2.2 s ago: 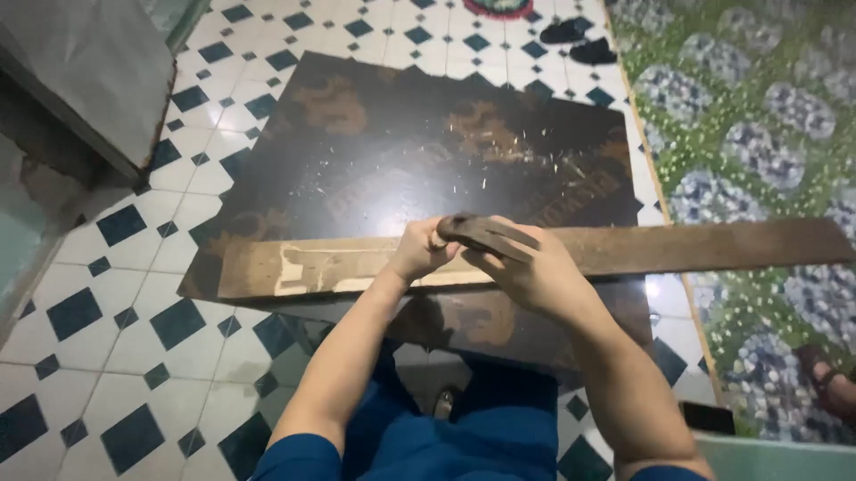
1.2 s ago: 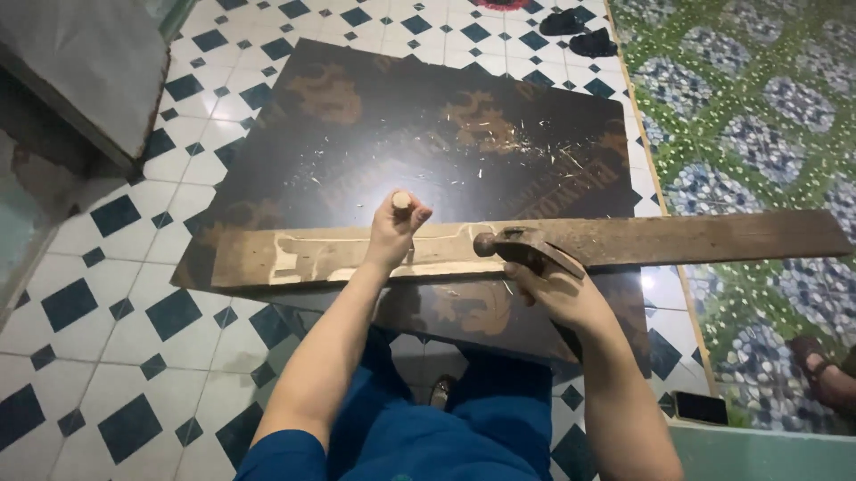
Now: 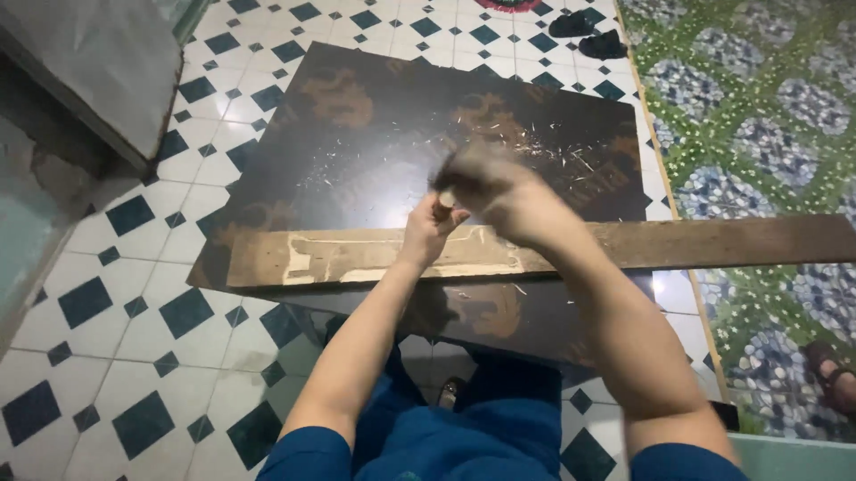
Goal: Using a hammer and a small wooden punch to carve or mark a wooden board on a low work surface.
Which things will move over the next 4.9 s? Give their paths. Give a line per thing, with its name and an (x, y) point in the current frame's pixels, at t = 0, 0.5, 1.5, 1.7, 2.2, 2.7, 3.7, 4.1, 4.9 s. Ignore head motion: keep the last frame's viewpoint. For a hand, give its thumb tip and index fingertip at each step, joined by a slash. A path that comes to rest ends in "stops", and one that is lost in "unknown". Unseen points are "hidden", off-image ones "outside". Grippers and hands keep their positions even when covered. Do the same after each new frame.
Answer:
claw hammer: (481, 176) (559, 269) (556, 290) (561, 290) (569, 271) (563, 272) (559, 276) (561, 203) (510, 197)
wooden-handled chisel: (441, 210) (395, 195) (418, 205) (444, 198) (462, 197) (462, 199) (464, 204) (465, 209) (462, 215)
left hand: (475, 215)/(453, 213) (375, 165)/(399, 182) (435, 195)/(428, 187) (458, 196)/(456, 185) (469, 193)/(476, 190) (467, 196)/(475, 193) (471, 200)/(478, 201) (470, 209)/(477, 211) (469, 215)/(472, 219)
right hand: (459, 192)/(445, 174) (526, 273)/(541, 311) (532, 294)/(544, 322) (536, 301)/(548, 325) (543, 285)/(566, 322) (540, 285)/(557, 321) (534, 286)/(551, 322) (540, 208)/(550, 244) (483, 217)/(514, 249)

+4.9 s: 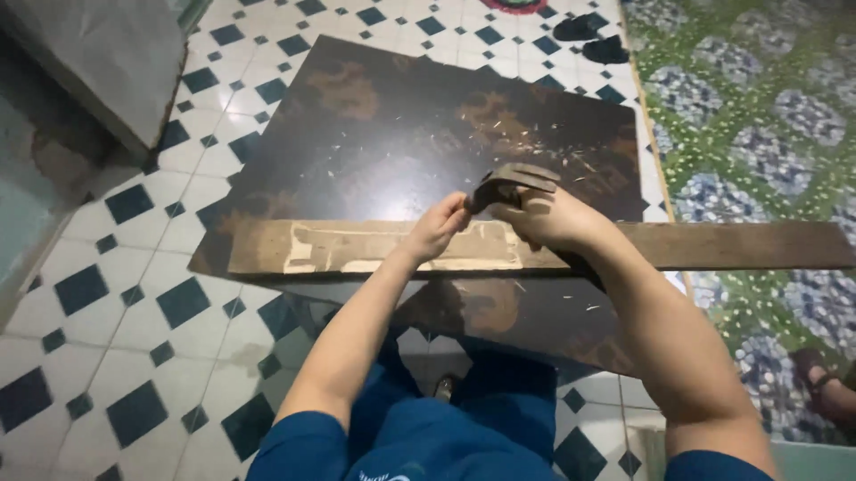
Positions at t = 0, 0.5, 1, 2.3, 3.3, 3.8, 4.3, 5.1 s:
claw hammer: (512, 191) (572, 265) (523, 259) (525, 247) (501, 158) (499, 187) (528, 224) (519, 228)
wooden-handled chisel: (463, 210) (415, 197) (447, 172) (448, 198) (456, 205) (441, 207) (437, 196) (424, 190)
left hand: (470, 209)/(473, 214) (397, 159)/(422, 179) (450, 153)/(457, 174) (445, 178)/(459, 204) (442, 185)/(457, 219) (416, 185)/(445, 209) (445, 174)/(445, 201) (402, 167)/(434, 180)
right hand: (485, 210)/(514, 243) (541, 271)/(555, 316) (505, 266)/(507, 255) (509, 252)/(520, 252) (484, 164)/(477, 177) (478, 206)/(497, 223) (512, 241)/(504, 226) (495, 237)/(502, 240)

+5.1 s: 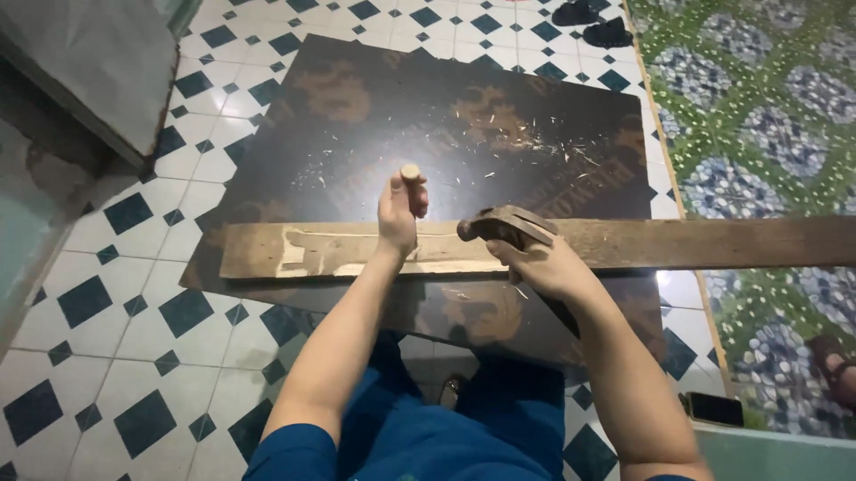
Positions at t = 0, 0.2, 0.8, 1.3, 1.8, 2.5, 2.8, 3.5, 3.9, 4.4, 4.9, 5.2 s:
claw hammer: (510, 231) (509, 233) (508, 237) (505, 237) (493, 182) (496, 174) (463, 172) (464, 163) (468, 174) (536, 237) (523, 245) (522, 246)
wooden-handled chisel: (412, 195) (416, 200) (416, 205) (413, 205) (429, 208) (431, 208) (429, 207) (435, 205) (430, 205) (378, 198) (408, 199) (413, 201)
left hand: (388, 173)/(422, 184) (395, 179)/(428, 190) (393, 181)/(427, 191) (388, 183)/(424, 190) (413, 192)/(441, 204) (411, 187)/(443, 206) (407, 186)/(437, 205) (417, 187)/(443, 209) (411, 184)/(440, 204) (391, 173)/(382, 185) (405, 190)/(419, 188) (412, 192)/(425, 191)
right hand: (484, 243)/(493, 244) (481, 241)/(497, 257) (479, 244)/(498, 265) (480, 248)/(500, 267) (472, 196)/(471, 188) (467, 188)/(480, 193) (446, 187)/(457, 195) (461, 185)/(469, 198) (442, 198)/(465, 200) (512, 245)/(524, 280) (504, 256)/(515, 285) (505, 258)/(515, 283)

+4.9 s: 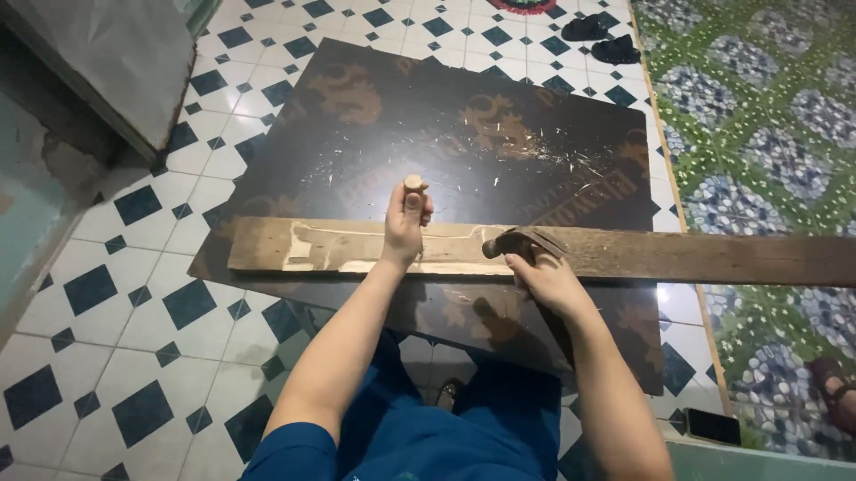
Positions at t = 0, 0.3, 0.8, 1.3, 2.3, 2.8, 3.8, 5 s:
claw hammer: (527, 249) (526, 249) (519, 246) (515, 205) (498, 195) (481, 140) (522, 261) (458, 160)
wooden-handled chisel: (415, 199) (419, 201) (420, 207) (422, 213) (427, 209) (433, 213) (396, 201) (424, 212)
left hand: (412, 190)/(426, 188) (419, 192)/(432, 191) (419, 200)/(435, 199) (420, 206)/(434, 203) (427, 205)/(440, 201) (437, 207)/(443, 211) (369, 183)/(395, 180) (419, 207)/(432, 208)
right hand: (508, 258)/(517, 288) (509, 261)/(518, 286) (501, 256)/(515, 288) (483, 211)/(502, 247) (481, 211)/(481, 195) (450, 160)/(471, 195) (501, 273)/(525, 303) (446, 177)/(455, 182)

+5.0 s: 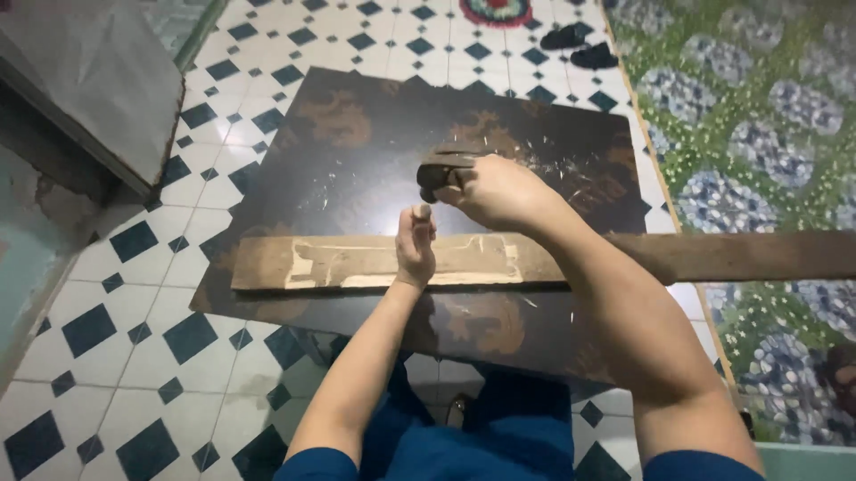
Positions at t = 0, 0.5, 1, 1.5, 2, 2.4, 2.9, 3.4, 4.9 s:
claw hammer: (452, 174) (499, 240) (527, 253) (521, 256) (517, 263) (516, 266) (514, 268) (515, 269) (502, 269)
wooden-handled chisel: (421, 226) (371, 212) (400, 218) (399, 221) (365, 220) (385, 219) (385, 229) (407, 216) (397, 231)
left hand: (417, 222)/(429, 222) (336, 193)/(356, 194) (379, 201)/(396, 199) (379, 206)/(403, 204) (325, 213)/(353, 205) (352, 207)/(382, 204) (360, 203)/(386, 210) (419, 193)/(419, 208) (405, 218)/(410, 221)
right hand: (441, 191)/(450, 195) (481, 256)/(479, 249) (503, 266)/(521, 281) (508, 270)/(512, 271) (503, 273)/(515, 282) (498, 277)/(506, 274) (500, 281)/(507, 275) (491, 281)/(491, 265) (487, 278)/(488, 274)

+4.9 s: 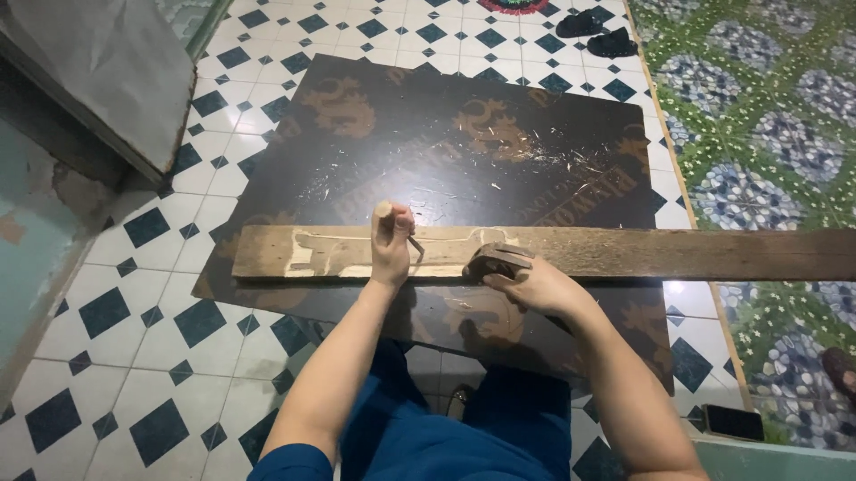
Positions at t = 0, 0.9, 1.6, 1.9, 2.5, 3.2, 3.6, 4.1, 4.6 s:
claw hammer: (499, 265) (471, 212) (444, 170) (429, 193) (529, 250) (547, 296) (543, 299) (541, 294) (436, 171)
wooden-handled chisel: (393, 224) (402, 232) (409, 242) (412, 243) (374, 230) (388, 223) (393, 227) (395, 227) (408, 228)
left hand: (401, 211)/(407, 215) (417, 224)/(417, 229) (430, 234)/(426, 238) (429, 233)/(425, 236) (351, 206)/(368, 214) (385, 205)/(397, 212) (397, 216)/(404, 218) (397, 211)/(404, 217) (428, 220)/(424, 223)
right hand: (484, 274)/(486, 269) (456, 226)/(459, 222) (420, 195)/(421, 192) (421, 214)/(439, 213) (500, 262)/(517, 308) (522, 300)/(529, 330) (519, 303)/(527, 339) (521, 301)/(529, 322) (424, 189)/(406, 176)

